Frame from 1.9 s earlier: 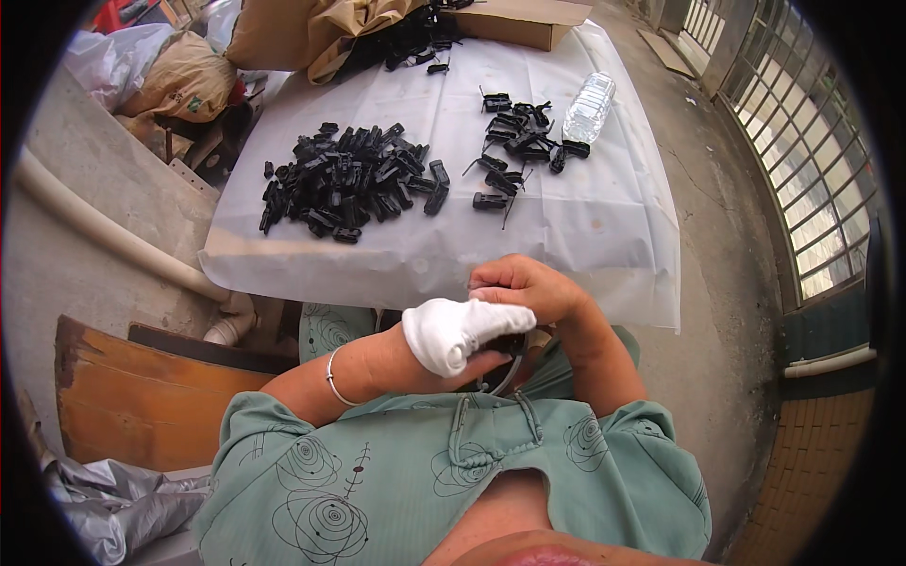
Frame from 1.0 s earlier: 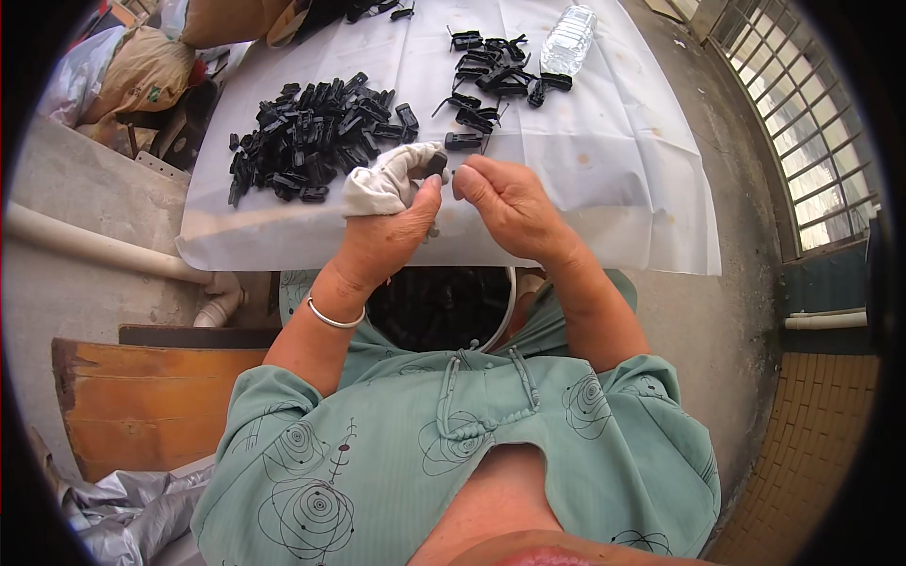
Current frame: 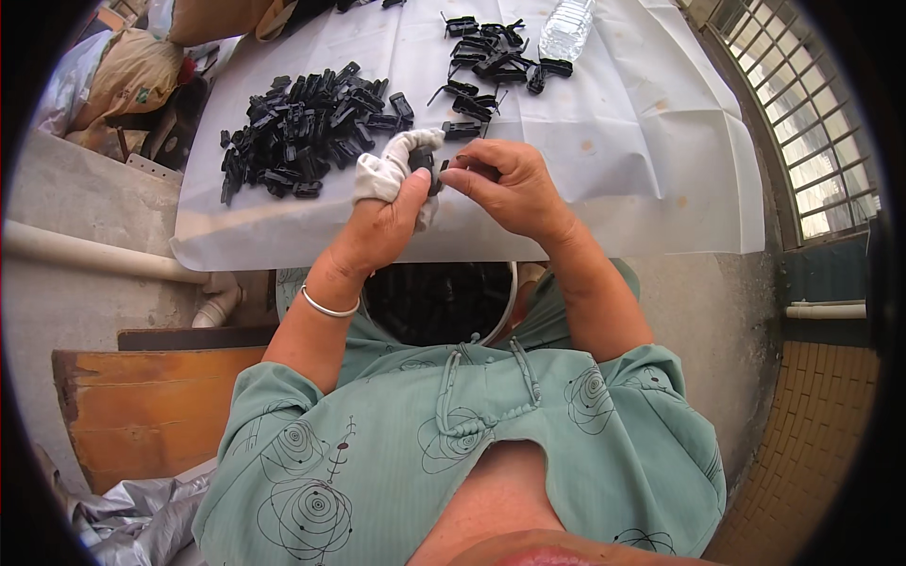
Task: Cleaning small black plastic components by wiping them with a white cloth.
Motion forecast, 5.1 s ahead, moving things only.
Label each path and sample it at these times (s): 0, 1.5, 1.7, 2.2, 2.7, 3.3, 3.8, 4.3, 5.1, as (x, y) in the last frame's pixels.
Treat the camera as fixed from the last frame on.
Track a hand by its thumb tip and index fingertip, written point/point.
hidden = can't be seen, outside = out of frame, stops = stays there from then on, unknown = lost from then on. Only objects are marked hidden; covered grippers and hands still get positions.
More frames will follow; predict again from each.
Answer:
black plastic component: (462, 129) (442, 132) (438, 135) (443, 157) (430, 168) (417, 147) (428, 164) (421, 174) hidden
black plastic component: (471, 108) (459, 163) (456, 159) (453, 155) stops
left hand: (428, 170)/(435, 145) (449, 151)/(428, 118) (443, 148)/(436, 123) (444, 175)/(446, 150) (432, 180)/(436, 149) (429, 159)/(422, 131) (436, 178)/(449, 156) (427, 189)/(434, 163) (445, 171)/(450, 152)
right hand: (448, 179)/(451, 166) (460, 159)/(473, 179) (446, 173)/(470, 178) (451, 160)/(463, 176) (435, 168)/(431, 192) (449, 165)/(449, 175) (442, 173)/(452, 180) (430, 177)/(441, 196) (458, 166)/(470, 169)

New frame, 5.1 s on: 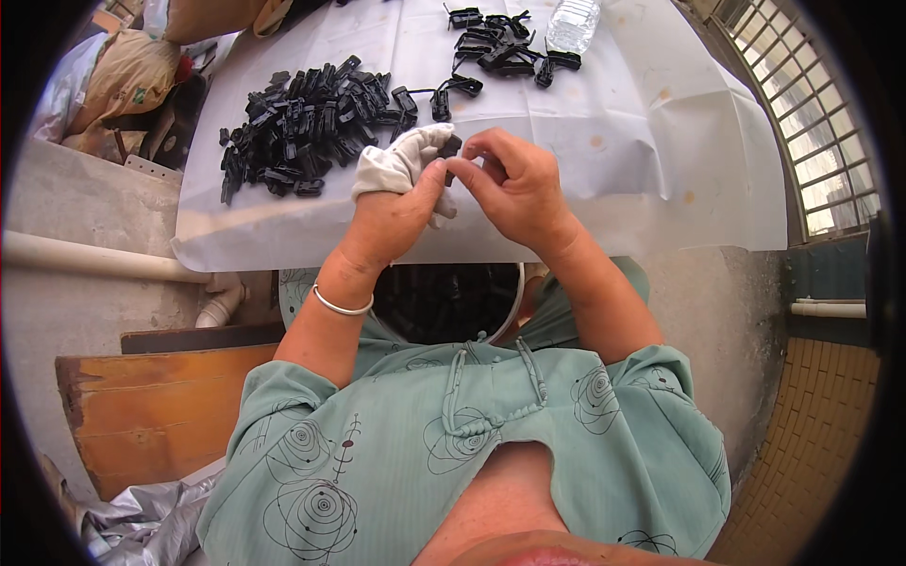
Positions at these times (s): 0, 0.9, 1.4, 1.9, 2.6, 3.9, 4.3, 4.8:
black plastic component: (449, 150) (432, 153) (441, 158) (421, 164) hidden hidden hidden hidden
black plastic component: (440, 105) (440, 105) (440, 105) (440, 105) (456, 90) (462, 142) (462, 145) (437, 122)
left hand: (446, 167)/(451, 147) (441, 160)/(432, 132) (444, 174)/(459, 148) (428, 178)/(433, 154) (439, 91)/(457, 73) (465, 159)/(463, 131) (466, 160)/(467, 129) (445, 131)/(440, 107)
right hand: (460, 161)/(472, 164) (454, 157)/(451, 169) (453, 158)/(463, 156) (425, 168)/(437, 185) (488, 122)/(499, 140) (466, 141)/(466, 164) (464, 144)/(458, 164) (474, 156)/(478, 153)

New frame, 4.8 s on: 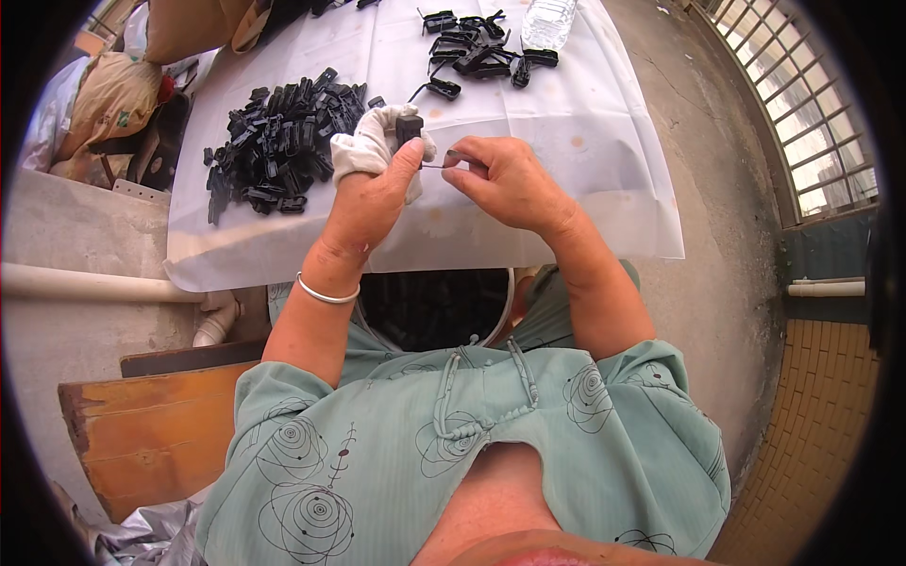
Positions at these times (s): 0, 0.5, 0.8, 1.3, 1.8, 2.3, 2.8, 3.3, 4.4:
black plastic component: (409, 132) (418, 146) (416, 149) (406, 149) hidden hidden hidden hidden hidden
black plastic component: (443, 88) (443, 88) (443, 88) (443, 88) (453, 98) (464, 109) (456, 134) (424, 115) (417, 139)
small thin metal blade: (459, 157) (478, 151) hidden hidden hidden hidden hidden hidden hidden
left hand: (420, 138)/(415, 114) (424, 155)/(435, 132) (424, 164)/(439, 143) (409, 160)/(414, 140) (445, 89)/(460, 77) (464, 121)/(466, 109) (465, 145)/(466, 126) (440, 125)/(438, 102) (424, 149)/(431, 130)
right hand: (452, 162)/(456, 158) (448, 159)/(451, 158) (439, 155)/(445, 169) (418, 154)/(421, 176) (471, 124)/(477, 147) (464, 125)/(482, 126) (465, 130)/(465, 152) (467, 139)/(471, 147) (429, 141)/(432, 158)

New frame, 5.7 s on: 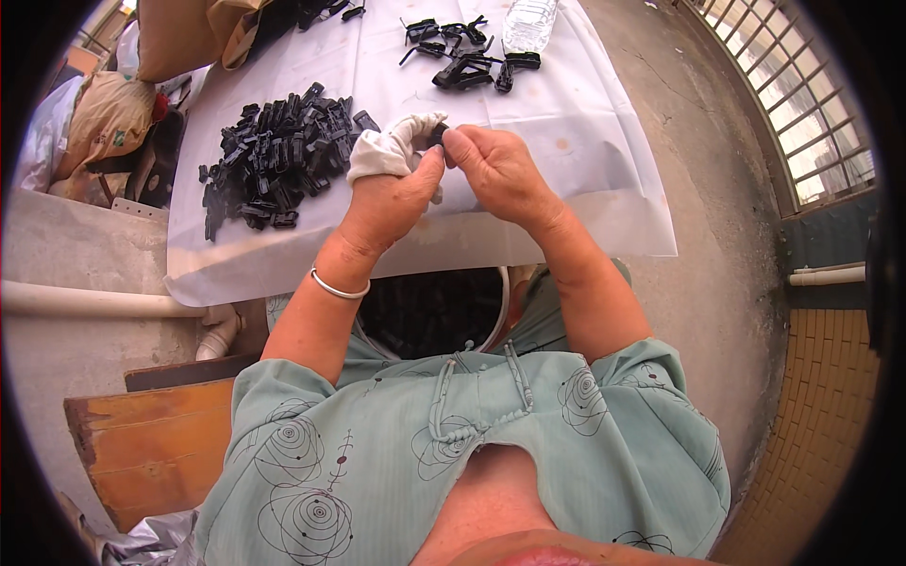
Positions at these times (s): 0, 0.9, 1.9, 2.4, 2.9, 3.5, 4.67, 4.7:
black plastic component: (447, 74) (447, 74) (447, 74) (451, 87) (417, 121) (438, 140) (413, 133) (412, 132)
small thin metal blade: hidden (473, 145) (490, 126) (498, 117) hidden hidden (453, 167) (454, 167)
left hand: (444, 156)/(446, 137) (422, 143)/(429, 115) (397, 91)/(384, 70) (433, 104)/(434, 88) (429, 127)/(416, 99) (441, 157)/(447, 134) (424, 145)/(414, 115) (421, 142)/(413, 113)
right hand: (446, 134)/(448, 156) (447, 147)/(451, 144) (454, 124)/(461, 151) (478, 109)/(486, 124) (426, 162)/(445, 178) (451, 140)/(455, 159) (444, 175)/(447, 168) (444, 174)/(445, 167)

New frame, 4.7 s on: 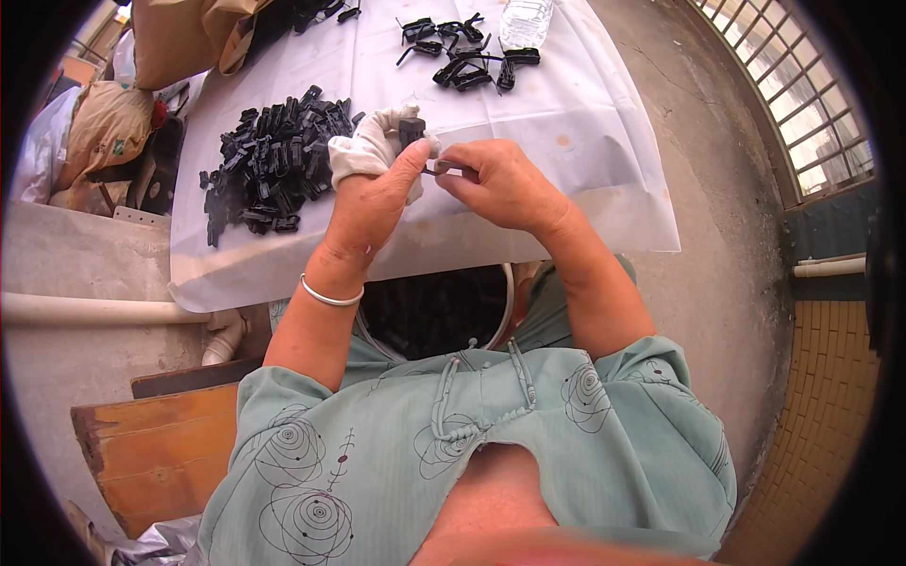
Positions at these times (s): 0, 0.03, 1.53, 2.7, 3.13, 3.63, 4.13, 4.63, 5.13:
black plastic component: (412, 133) (411, 131) (422, 156) (399, 143) hidden hidden hidden hidden hidden
black plastic component: hidden hidden hidden hidden hidden (448, 108) (448, 108) (427, 176) (402, 266)
black plastic component: hidden hidden hidden hidden hidden (470, 114) (479, 163) (471, 186) (471, 186)
tangled bunch of black plastic components: (452, 45) (452, 45) (452, 45) (452, 45) (452, 45) (478, 66) (455, 105) stops
small thin metal blade: (454, 166) (455, 166) hidden hidden (483, 131) (489, 134) (527, 122) (565, 112) hidden
left hand: (424, 144)/(414, 114) (421, 141)/(412, 112) (429, 168)/(434, 142) (397, 160)/(392, 139) (465, 71)/(447, 22) (478, 72)/(466, 54) (422, 134)/(429, 114) (437, 196)/(430, 164) (390, 293)/(382, 271)
right hand: (445, 174)/(448, 167) (445, 173)/(446, 166) (429, 159)/(438, 178) (441, 150)/(438, 153) (463, 136)/(464, 142) (478, 138)/(478, 143) (499, 162)/(520, 160) (540, 103)/(551, 117) (428, 230)/(448, 234)

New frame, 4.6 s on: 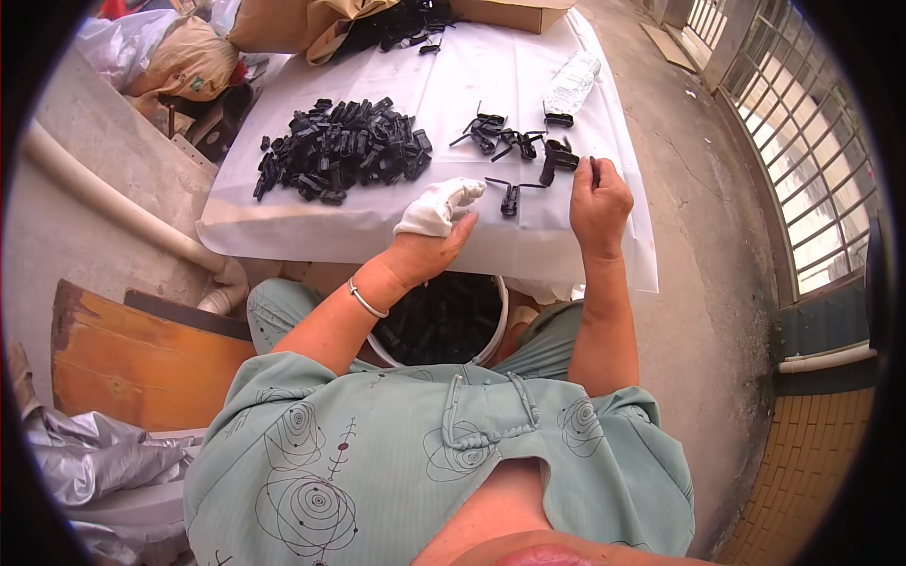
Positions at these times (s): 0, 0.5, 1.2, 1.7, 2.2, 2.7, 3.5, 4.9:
black plastic component: (476, 190) (439, 251) (384, 268) (396, 252) (405, 239) (388, 222) (414, 239) hidden
black plastic component: (510, 202) (510, 202) (510, 202) (510, 202) (510, 202) (510, 202) (510, 202) (445, 198)
left hand: (476, 213)/(478, 184) (423, 268)/(426, 243) (385, 261)/(388, 241) (404, 262)/(412, 240) (408, 255)/(411, 230) (396, 234)/(398, 210) (419, 251)/(429, 231) (444, 206)/(449, 182)
right hand: (577, 160)/(582, 174) (465, 233)/(479, 243) (368, 310)/(364, 294) (400, 234)/(421, 240) (409, 244)/(417, 260) (427, 256)/(430, 255) (425, 243)/(435, 259) (442, 221)/(457, 215)

